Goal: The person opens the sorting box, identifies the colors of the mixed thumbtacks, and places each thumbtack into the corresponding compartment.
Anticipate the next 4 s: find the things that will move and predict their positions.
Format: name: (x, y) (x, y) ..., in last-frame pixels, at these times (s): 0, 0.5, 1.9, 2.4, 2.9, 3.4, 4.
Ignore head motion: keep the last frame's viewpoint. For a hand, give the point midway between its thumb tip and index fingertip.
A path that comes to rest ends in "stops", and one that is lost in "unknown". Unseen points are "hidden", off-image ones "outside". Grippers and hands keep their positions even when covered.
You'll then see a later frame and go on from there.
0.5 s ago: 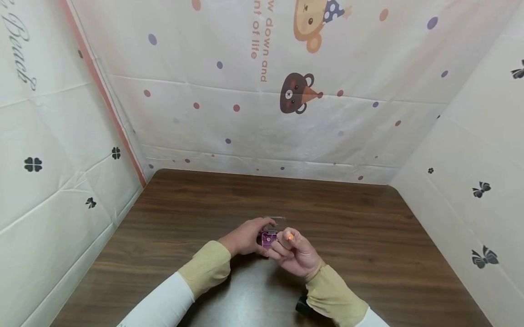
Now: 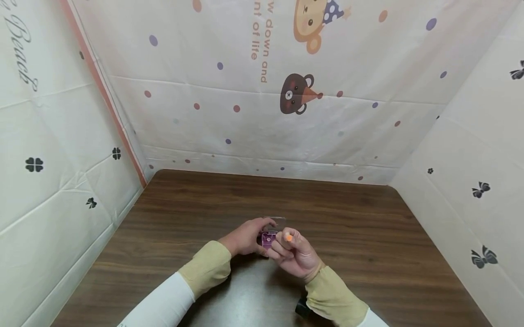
orange thumbtack: (290, 238) (286, 234) (270, 239) (268, 242) (267, 245) stops
right hand: (294, 247) (291, 244) (271, 247) (268, 251) (268, 251) (292, 242) (310, 248)

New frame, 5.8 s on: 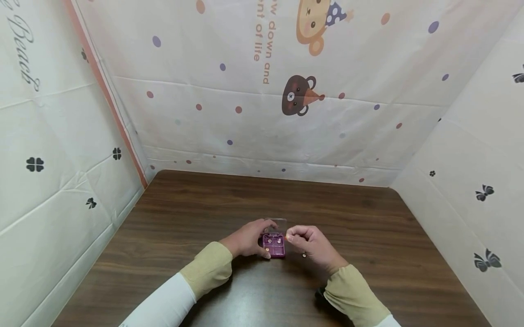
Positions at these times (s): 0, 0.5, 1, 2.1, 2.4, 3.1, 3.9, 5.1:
orange thumbtack: (288, 236) (289, 239) (287, 244) (287, 241) (286, 241) (277, 233) (271, 240) hidden
right hand: (289, 242) (293, 247) (294, 252) (292, 248) (292, 246) (278, 237) (273, 245) (274, 252)

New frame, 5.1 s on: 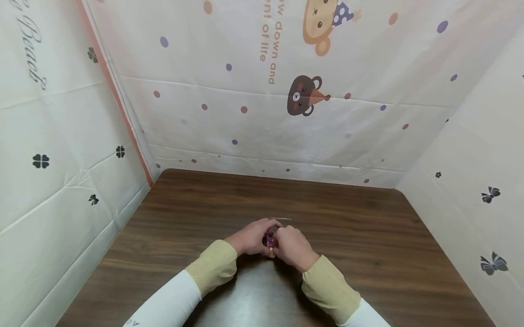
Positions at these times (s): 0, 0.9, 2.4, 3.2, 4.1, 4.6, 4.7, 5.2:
green thumbtack: hidden hidden (294, 234) (291, 233) (291, 242) stops
right hand: (278, 252) (310, 250) (296, 238) (295, 240) (294, 248) stops

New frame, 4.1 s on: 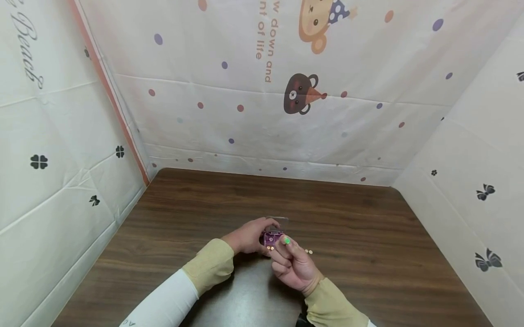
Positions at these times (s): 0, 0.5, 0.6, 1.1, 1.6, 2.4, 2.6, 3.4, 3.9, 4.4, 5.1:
green thumbtack: (287, 241) (286, 243) (287, 243) (287, 241) (287, 242) (279, 236) (279, 238) (278, 244) stops
right hand: (291, 247) (289, 249) (289, 249) (291, 250) (290, 249) (280, 241) (280, 245) (281, 251) (290, 247) (309, 254) (309, 258)

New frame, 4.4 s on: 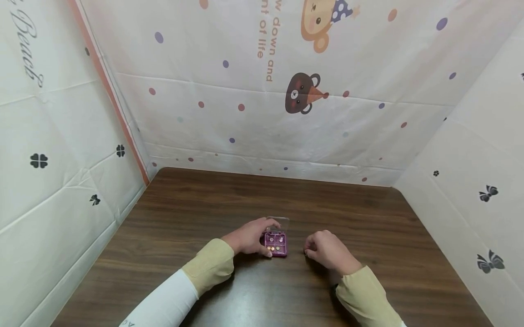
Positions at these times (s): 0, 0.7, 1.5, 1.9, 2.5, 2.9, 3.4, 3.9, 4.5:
blue thumbtack: hidden hidden (294, 237) (292, 234) (289, 235) (286, 241) (285, 243) (286, 246) (285, 235)
right hand: (310, 255) (310, 259) (295, 242) (295, 238) (296, 243) (292, 249) (290, 252) (291, 254) (293, 246)

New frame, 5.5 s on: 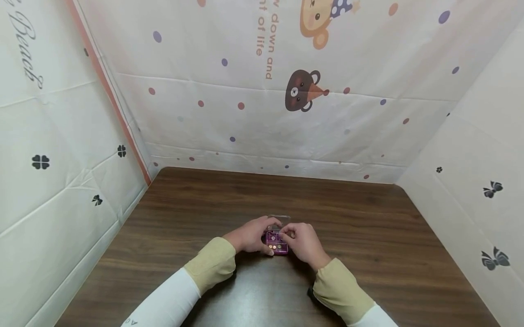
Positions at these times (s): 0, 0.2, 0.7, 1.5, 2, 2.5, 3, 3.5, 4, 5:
green thumbtack: (309, 249) (309, 249) (309, 249) (309, 249) hidden hidden hidden hidden hidden (294, 233)
right hand: (281, 238) (282, 239) (281, 240) (298, 238) (313, 252) (313, 254) (314, 255) (313, 254) (313, 255) (296, 238)

